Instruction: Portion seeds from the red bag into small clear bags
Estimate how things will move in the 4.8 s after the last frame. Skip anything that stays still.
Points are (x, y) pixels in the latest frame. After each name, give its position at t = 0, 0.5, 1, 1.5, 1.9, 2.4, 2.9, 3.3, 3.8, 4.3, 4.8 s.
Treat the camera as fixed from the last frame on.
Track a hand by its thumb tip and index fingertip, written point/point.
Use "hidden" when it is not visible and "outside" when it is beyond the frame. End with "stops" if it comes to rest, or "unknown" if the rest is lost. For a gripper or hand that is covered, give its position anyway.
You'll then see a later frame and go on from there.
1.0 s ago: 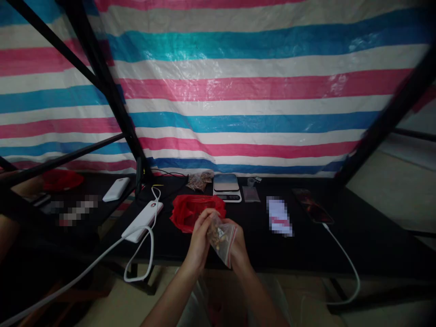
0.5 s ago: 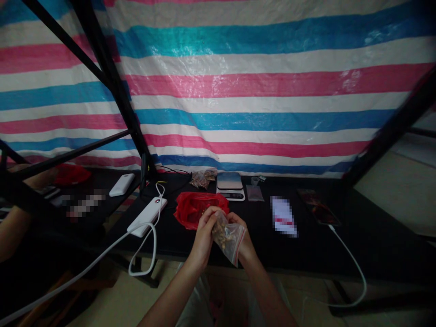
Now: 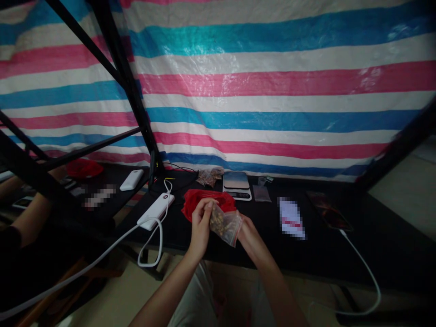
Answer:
small clear zip bag: (225, 223) (215, 205) (209, 201) (209, 201) (211, 207) (209, 207) (211, 208) (211, 207) (209, 201) (207, 193) (210, 200)
left hand: (213, 204)/(218, 204) (209, 199)/(204, 198) (210, 192)/(212, 196) (209, 189)/(211, 195) (212, 190)/(211, 199) (212, 191)/(211, 196) (212, 192)/(211, 197) (212, 195)/(213, 198) (207, 195)/(207, 199) (199, 194)/(196, 187) (205, 197)/(205, 192)
right hand: (235, 213)/(225, 215) (218, 205)/(217, 203) (213, 196)/(206, 195) (211, 194)/(208, 193) (215, 195)/(212, 197) (210, 196)/(207, 196) (211, 195)/(209, 195) (213, 196)/(210, 198) (211, 193)/(208, 188) (215, 193)/(211, 186) (223, 199)/(211, 190)

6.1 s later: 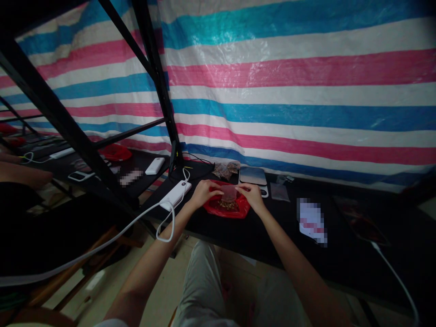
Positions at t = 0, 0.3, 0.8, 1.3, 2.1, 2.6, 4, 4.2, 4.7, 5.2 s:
small clear zip bag: (228, 193) (229, 190) (227, 185) (236, 177) (249, 176) (249, 178) (251, 180) stops
left hand: (223, 193)/(222, 190) (222, 190)/(223, 190) (220, 184)/(221, 185) (231, 184)/(230, 186) (243, 183)/(241, 185) (238, 182)/(240, 185) (246, 185)/(244, 185) (246, 184)/(246, 185) stops
right hand: (236, 187)/(235, 187) (234, 193)/(234, 185) (233, 194)/(233, 192) (242, 186)/(241, 185) (250, 187)/(249, 187) (252, 186)/(250, 190) (251, 188)/(249, 188) (250, 188)/(249, 187) (251, 189)/(250, 189) (259, 185)/(256, 186)

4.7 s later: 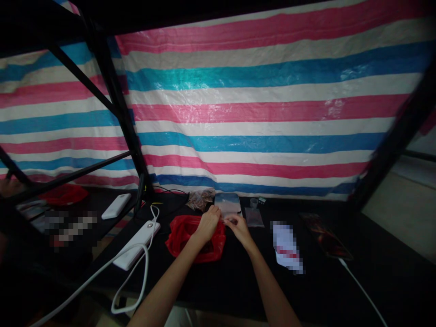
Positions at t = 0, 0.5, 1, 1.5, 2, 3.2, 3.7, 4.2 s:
small clear zip bag: (230, 210) (227, 209) (251, 210) (251, 214) stops
small clear zip bag: hidden hidden hidden (208, 195) (230, 207) (222, 225) (226, 225) (230, 220)
left hand: (220, 216)/(222, 217) (223, 215)/(222, 216) (214, 198)/(213, 190) (206, 195)/(209, 194) (224, 200)/(229, 198) (225, 213)/(223, 216) (224, 218)/(225, 219) (226, 220)/(225, 224)
right hand: (225, 220)/(225, 220) (232, 215)/(231, 215) (260, 214)/(261, 213) (263, 219)/(261, 219) (236, 212)/(232, 210) (225, 221)/(223, 217) (229, 219)/(227, 217) (232, 216)/(229, 214)

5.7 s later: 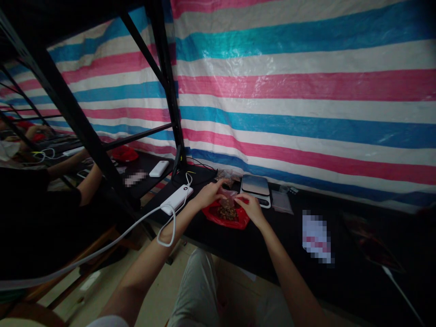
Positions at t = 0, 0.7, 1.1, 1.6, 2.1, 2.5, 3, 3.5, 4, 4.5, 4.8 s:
small clear zip bag: (228, 199) (231, 194) (235, 193) (234, 191) (236, 199) (241, 200) (245, 204) (246, 207) (243, 199) (245, 192) (247, 193)
left hand: (226, 199)/(229, 182) (228, 197)/(227, 182) (227, 197)/(225, 198) (226, 197)/(225, 197) (231, 199)/(231, 198) (236, 202)/(236, 198) (238, 203)/(238, 203) (240, 204)/(239, 204) (236, 196)/(236, 197) (236, 194)/(236, 194) (239, 196)/(238, 196)
right hand: (236, 199)/(233, 198) (236, 199)/(236, 196) (239, 198)/(239, 196) (240, 200)/(238, 199) (243, 199)/(242, 196) (249, 195)/(248, 194) (256, 194)/(255, 190) (253, 195)/(252, 195) stops

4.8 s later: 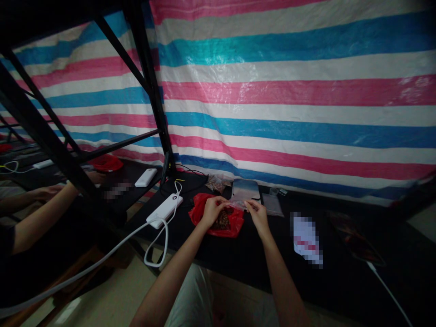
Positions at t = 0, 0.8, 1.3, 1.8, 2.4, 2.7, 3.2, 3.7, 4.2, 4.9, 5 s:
small clear zip bag: (238, 199) (238, 195) (239, 195) (239, 197) (238, 198) (237, 196) (247, 190) (273, 203) stops
small clear zip bag: hidden hidden hidden hidden hidden hidden hidden hidden (222, 182) (230, 171) (236, 173)
left hand: (230, 203)/(230, 203) (227, 200)/(228, 201) (229, 202)/(229, 204) (231, 204)/(231, 206) (233, 208)/(232, 209) (233, 208)/(235, 210) (235, 195)/(237, 205) (226, 185)/(229, 179) (227, 182)/(227, 183) (227, 171)/(227, 170) (231, 174)/(232, 174)
right hand: (245, 202)/(243, 202) (241, 206)/(240, 207) (240, 206)/(240, 207) (239, 206)/(239, 208) (237, 208)/(236, 208) (237, 208)/(235, 209) (250, 200)/(245, 199) (277, 205)/(280, 205) (279, 210)/(280, 207) (285, 206)/(290, 202) (278, 200)/(281, 196)

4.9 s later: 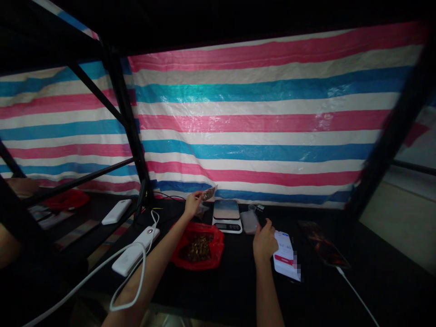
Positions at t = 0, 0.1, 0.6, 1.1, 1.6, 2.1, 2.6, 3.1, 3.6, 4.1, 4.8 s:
small clear zip bag: (208, 193) (213, 196) (224, 218) (214, 226) (214, 231) (216, 232) (219, 230) (219, 226) (199, 220) (199, 230) (196, 230)
left hand: (205, 194)/(205, 193) (209, 196)/(210, 196) (208, 211)/(207, 211) (214, 214)/(215, 220) (216, 220)/(215, 224) (215, 226)/(216, 228) (213, 231)/(214, 232) (213, 225)/(211, 225) (194, 221)/(192, 216) (195, 228)/(195, 219) (195, 227)/(195, 221)
right hand: (260, 222)/(265, 218) (254, 218)/(256, 212) (230, 220)/(226, 217) (220, 226)/(216, 219) (218, 228)/(216, 227) (220, 229)/(217, 227) (225, 227)/(223, 226) (225, 223)/(223, 221) (208, 225)/(205, 220) (209, 234)/(205, 228) (215, 232)/(212, 230)

